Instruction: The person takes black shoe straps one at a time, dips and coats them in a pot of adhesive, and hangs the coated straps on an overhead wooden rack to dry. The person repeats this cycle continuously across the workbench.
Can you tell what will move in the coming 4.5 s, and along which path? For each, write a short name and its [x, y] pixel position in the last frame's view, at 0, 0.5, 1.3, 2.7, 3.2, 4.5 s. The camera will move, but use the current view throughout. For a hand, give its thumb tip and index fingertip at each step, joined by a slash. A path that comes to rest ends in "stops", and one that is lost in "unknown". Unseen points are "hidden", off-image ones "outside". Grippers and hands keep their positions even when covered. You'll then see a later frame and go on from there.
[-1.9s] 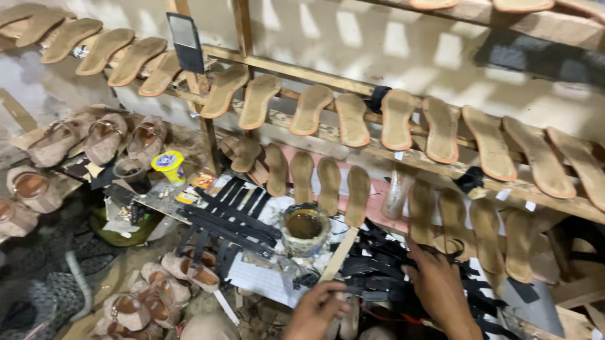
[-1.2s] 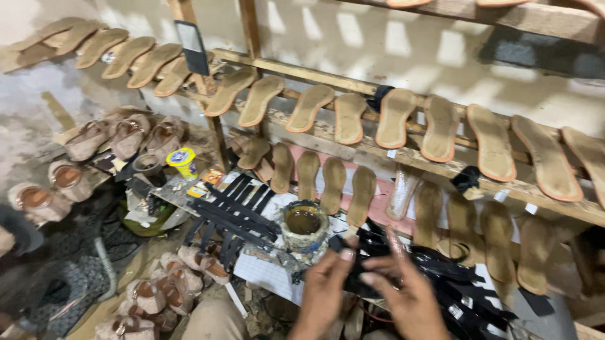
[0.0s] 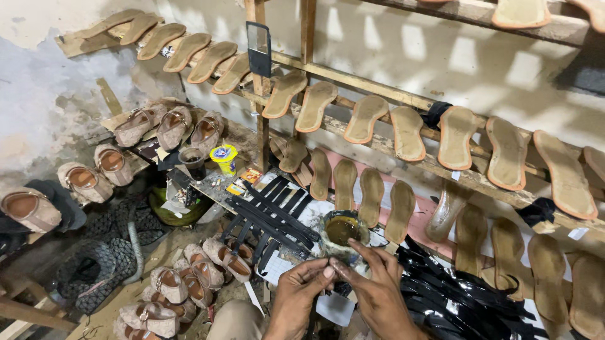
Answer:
black shoe strap: [317, 307] [310, 301] [312, 287] [305, 267] [320, 274] [282, 179]
left hand: [329, 274]/[332, 263] [326, 273]/[328, 260] [323, 261]/[318, 248] [305, 237]/[309, 231] [325, 249]/[327, 230] [268, 171]/[266, 167]
right hand: [352, 282]/[334, 263] [354, 272]/[328, 261] [361, 261]/[344, 233] [339, 227]/[344, 216] [349, 238]/[324, 231] [297, 188]/[297, 154]

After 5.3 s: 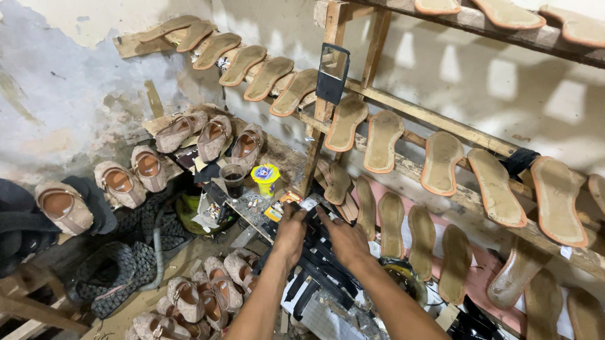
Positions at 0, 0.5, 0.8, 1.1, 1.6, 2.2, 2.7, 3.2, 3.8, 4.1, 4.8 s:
crusted pot of adhesive: [402, 281] [402, 281] [388, 285] [400, 294] [411, 309] stops
left hand: [304, 212]/[288, 204] [331, 257]/[341, 240] [347, 270]/[358, 246] [343, 276]/[352, 252] [334, 323]/[334, 309] outside outside [361, 324]/[364, 310] [386, 338]/[387, 324] outside outside
right hand: [341, 239]/[318, 206] [389, 265]/[400, 232] [378, 315]/[416, 248] [389, 319]/[437, 255] outside/[501, 322] outside outside [415, 339]/[420, 303] outside outside outside

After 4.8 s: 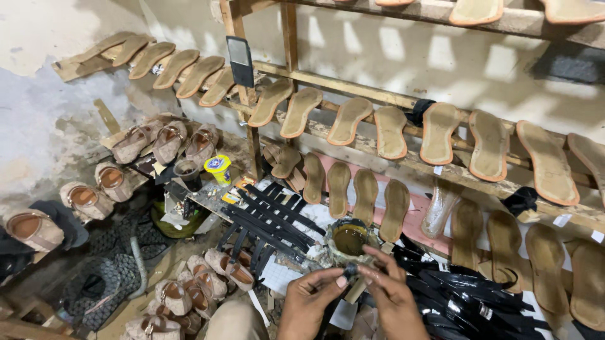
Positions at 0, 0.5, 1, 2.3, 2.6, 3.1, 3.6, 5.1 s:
black shoe strap: [333, 302] [312, 266] [299, 260] [280, 255] [273, 256] [297, 265] [241, 239] hidden
left hand: [340, 284]/[341, 272] [288, 238]/[294, 233] [308, 264]/[313, 259] [306, 255]/[303, 248] [285, 266]/[277, 242] [284, 264]/[286, 257] [241, 256]/[244, 245] [345, 266]/[346, 254]
right hand: [367, 282]/[353, 262] [333, 312]/[346, 259] [326, 292]/[333, 243] [355, 292]/[336, 249] [343, 278]/[336, 249] [303, 280]/[318, 236] [271, 244]/[242, 209] [470, 268]/[490, 231]

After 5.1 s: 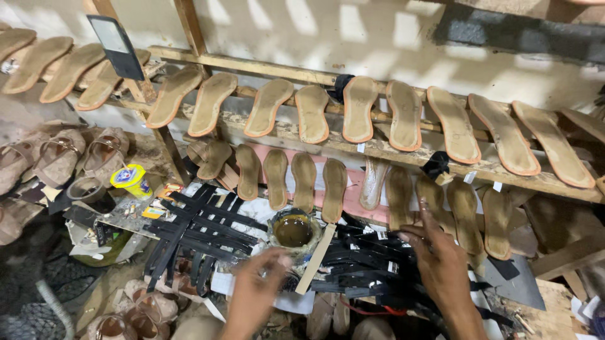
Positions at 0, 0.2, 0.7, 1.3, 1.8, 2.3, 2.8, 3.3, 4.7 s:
black shoe strap: hidden [373, 259] [237, 288] [272, 295] [275, 305] [255, 266] [196, 251] [202, 258] [193, 271]
left hand: [288, 265]/[288, 251] [379, 287]/[375, 250] [223, 272]/[242, 253] [276, 270]/[280, 256] [283, 277]/[285, 264] [221, 241]/[227, 238] [238, 257]/[242, 248] [246, 247]/[243, 242] [211, 283]/[210, 268]
right hand: [405, 240]/[418, 201] [378, 249]/[397, 197] [285, 253]/[286, 230] [307, 276]/[284, 251] [326, 271]/[291, 252] [293, 302]/[298, 248] [288, 272]/[291, 233] [283, 278]/[270, 248] [262, 268]/[224, 227]

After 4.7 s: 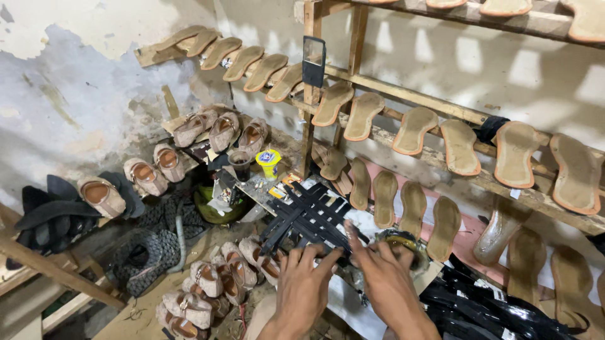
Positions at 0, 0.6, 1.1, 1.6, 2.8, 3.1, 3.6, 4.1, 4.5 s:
black shoe strap: [317, 250] [293, 235] hidden hidden hidden hidden hidden hidden hidden
black shoe strap: hidden hidden hidden hidden [343, 281] [365, 302] [373, 312] [368, 314] [342, 260]
left hand: [330, 266]/[332, 253] [286, 238]/[287, 233] [293, 233]/[292, 230] [340, 244]/[338, 238] [350, 277]/[350, 268] [377, 286]/[381, 274] [386, 303]/[389, 286] [381, 304]/[384, 289] [338, 246]/[337, 238]
right hand: [371, 273]/[351, 224] [419, 301]/[434, 266] [480, 337]/[507, 305] [472, 321]/[484, 282] [406, 263]/[411, 259] [405, 297]/[395, 274] [430, 304]/[403, 280] [427, 302]/[399, 274] [375, 314]/[384, 269]

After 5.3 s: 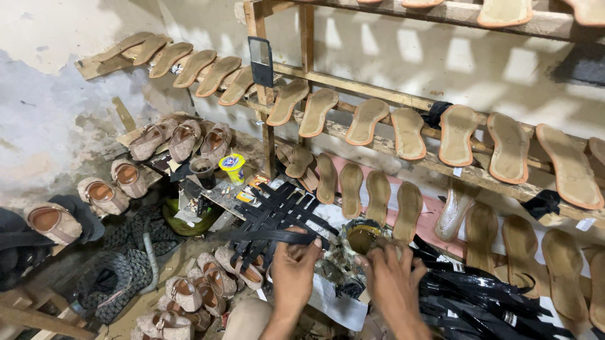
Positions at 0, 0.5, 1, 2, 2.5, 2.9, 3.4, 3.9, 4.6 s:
black shoe strap: [272, 236] [293, 240] [293, 243] [306, 255] [308, 265] [283, 237] [282, 240] [279, 233] [285, 245]
left hand: [318, 245]/[305, 234] [327, 243]/[312, 234] [331, 249]/[315, 239] [336, 280]/[327, 255] [310, 293]/[308, 273] [278, 248]/[279, 239] [279, 240]/[279, 230] [281, 237]/[281, 228] [338, 241]/[346, 231]
right hand: [359, 264]/[365, 249] [366, 287]/[343, 245] [350, 280]/[342, 252] [369, 268]/[371, 237] [315, 273]/[339, 231] [298, 260]/[317, 231] [404, 299]/[417, 273] [462, 290]/[467, 258] [371, 274]/[379, 239]

